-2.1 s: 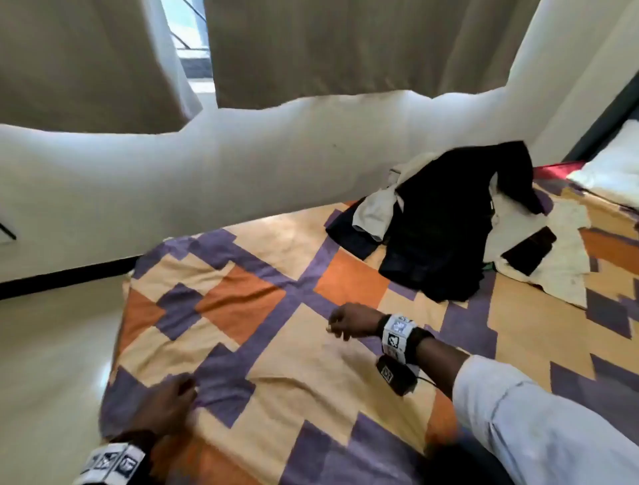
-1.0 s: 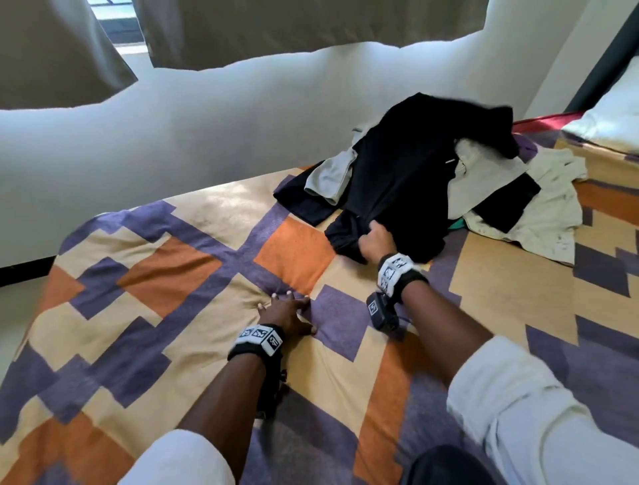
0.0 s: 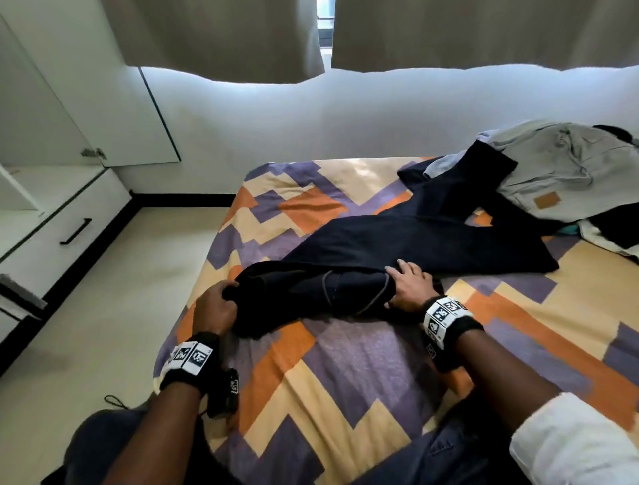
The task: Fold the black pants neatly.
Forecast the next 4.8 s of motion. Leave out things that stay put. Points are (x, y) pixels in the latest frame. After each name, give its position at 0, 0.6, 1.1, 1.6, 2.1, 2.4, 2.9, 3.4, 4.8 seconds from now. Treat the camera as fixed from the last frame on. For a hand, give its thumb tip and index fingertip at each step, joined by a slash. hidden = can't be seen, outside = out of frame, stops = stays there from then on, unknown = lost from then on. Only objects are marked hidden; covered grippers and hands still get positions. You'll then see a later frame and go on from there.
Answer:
black drawstring pants: (384, 255) (364, 311) (342, 324) (339, 307) (367, 316) (378, 304) (349, 269) (341, 202) (527, 152)
left hand: (230, 304)/(241, 289) (262, 277)/(253, 245) (288, 264)/(274, 235) (289, 217)/(293, 210) (321, 336)/(322, 317) (358, 300)/(347, 278) (242, 225)/(230, 221) (207, 90)/(180, 75) (606, 80)/(565, 77)
right hand: (386, 306)/(389, 268) (337, 369)/(361, 370) (339, 238)/(326, 231) (324, 238)/(331, 177) (356, 204)/(373, 206) (379, 174)/(393, 175) (380, 194)/(397, 195) (412, 102)/(418, 99) outside

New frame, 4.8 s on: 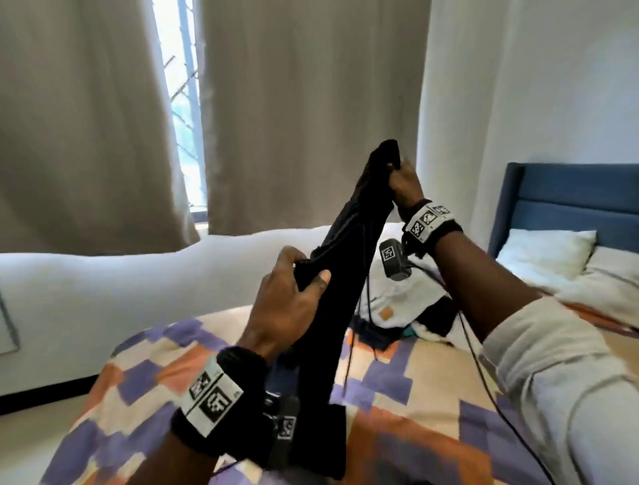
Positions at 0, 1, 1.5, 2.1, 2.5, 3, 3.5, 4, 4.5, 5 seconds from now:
black drawstring pants: (334, 295) (234, 437) (248, 471) (213, 483) (223, 463) (225, 469) (217, 480) (232, 480) (241, 470) (250, 463)
left hand: (325, 269)/(306, 270) outside outside (293, 473)/(266, 456) outside/(276, 453) outside/(303, 465) outside/(305, 461) outside/(307, 458) outside outside
right hand: (384, 167)/(382, 171) (108, 451)/(119, 448) (193, 469)/(195, 465) (382, 407)/(377, 392) (364, 331)/(363, 323) (344, 394)/(351, 391) (398, 413)/(395, 416) (375, 394)/(375, 389) (470, 390)/(487, 384) (493, 422)/(501, 425)

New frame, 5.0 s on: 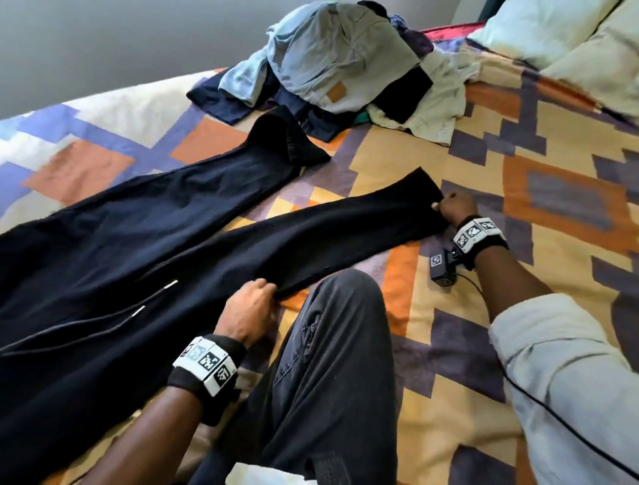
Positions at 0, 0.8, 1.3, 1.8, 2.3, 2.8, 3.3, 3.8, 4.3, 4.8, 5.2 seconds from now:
black drawstring pants: (160, 265) (160, 262) (179, 241) (181, 245) (178, 241) (202, 253) (218, 248) (222, 255) (222, 255) (222, 255) (213, 269)
left hand: (272, 312)/(270, 306) (235, 248)/(216, 217) (218, 222)/(220, 215) (220, 228)/(221, 215) (210, 198)/(221, 190) (265, 247)/(243, 221) (267, 225)/(266, 207) (277, 229)/(274, 213) (33, 322)/(17, 315) outside outside
right hand: (435, 207)/(442, 210) (297, 155)/(298, 142) (393, 96)/(403, 96) (354, 118)/(361, 139) (388, 96)/(395, 102) (345, 169)/(350, 157) (383, 148)/(392, 147) (346, 170)/(348, 154) (200, 222)/(207, 218) (135, 375)/(134, 341) (139, 429)/(145, 418)

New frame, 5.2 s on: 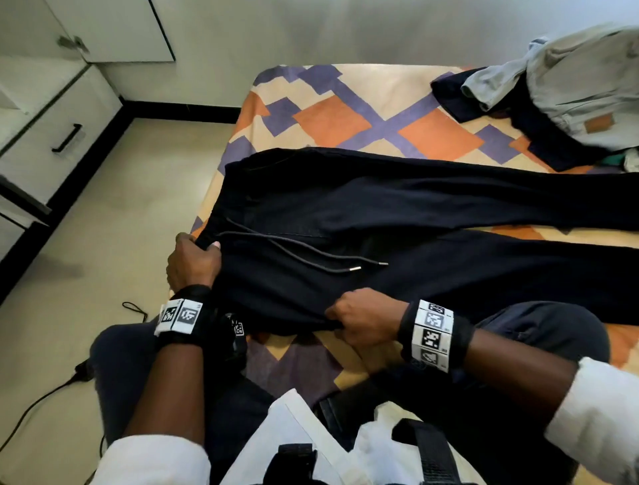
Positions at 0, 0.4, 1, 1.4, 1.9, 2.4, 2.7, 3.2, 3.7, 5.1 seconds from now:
black drawstring pants: (409, 240) (407, 236) (404, 245) (399, 240) (420, 242) (380, 246) (381, 241) (402, 237) (402, 237) (388, 238)
left hand: (214, 245)/(194, 246) (223, 221)/(212, 212) (255, 152)/(254, 155) (256, 160)/(247, 164) (310, 192)/(304, 184) (443, 215)/(438, 176) (439, 223)/(435, 179) (430, 189)/(416, 165) (277, 352)/(283, 284) (218, 276)/(196, 267)
right hand: (340, 328)/(340, 324) (314, 297)/(337, 298) (357, 156)/(361, 163) (350, 158)/(362, 153) (425, 177)/(423, 172) (570, 189)/(586, 185) (623, 189)/outside (484, 182)/(490, 183) (343, 355)/(331, 315) (340, 354)/(328, 323)

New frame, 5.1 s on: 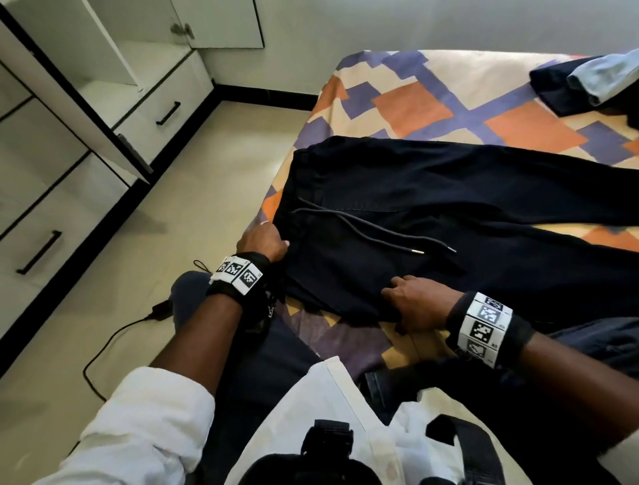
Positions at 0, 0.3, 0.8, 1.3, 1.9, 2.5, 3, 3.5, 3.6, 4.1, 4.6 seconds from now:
black drawstring pants: (459, 228) (457, 227) (459, 230) (474, 209) (470, 181) (458, 175) (458, 173) (450, 183) (451, 182) (478, 187) (452, 194)
left hand: (286, 241)/(267, 230) (266, 240)/(257, 242) (299, 318)/(325, 271) (295, 223)/(311, 217) (334, 134)/(331, 128) (323, 130)/(308, 125) (291, 196)/(285, 202) (260, 197)/(258, 196) (264, 184)/(259, 173) (361, 177)/(356, 175) (530, 202)/(533, 187)
right hand: (393, 332)/(384, 302) (391, 326)/(379, 297) (398, 310)/(393, 305) (463, 236)/(445, 227) (470, 137)/(447, 139) (450, 149)/(442, 135) (393, 193)/(394, 215) (386, 230)/(394, 246) (379, 224)/(393, 241) (469, 176)/(465, 180) outside

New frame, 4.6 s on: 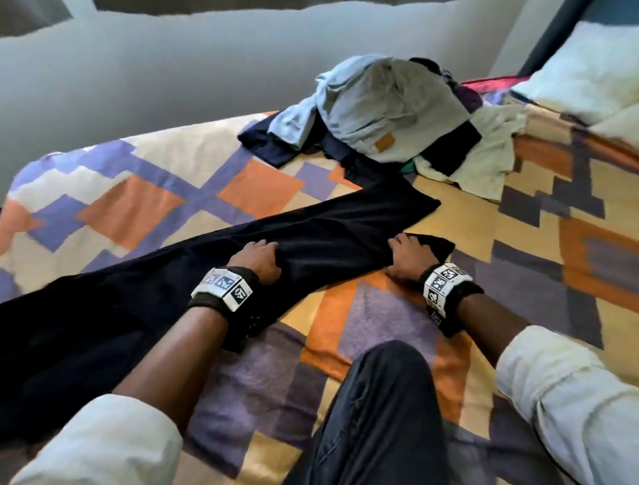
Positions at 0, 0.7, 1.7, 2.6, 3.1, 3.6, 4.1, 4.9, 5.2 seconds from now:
black drawstring pants: (215, 285) (249, 266) (253, 257) (269, 290) (229, 300) (251, 289) (251, 289) (246, 297) (248, 299)
left hand: (277, 268)/(276, 249) (285, 228)/(280, 219) (346, 259)/(332, 230) (393, 294)/(382, 264) (326, 269)/(323, 257) (187, 285)/(174, 268) (122, 352)/(108, 334) outside outside
right hand: (383, 268)/(391, 243) (440, 188)/(439, 187) (413, 199)/(434, 205) (450, 229)/(466, 200) (405, 237)/(424, 213) (294, 290)/(302, 247) (230, 355)/(237, 362) (192, 390)/(204, 390) (207, 404)/(212, 414)

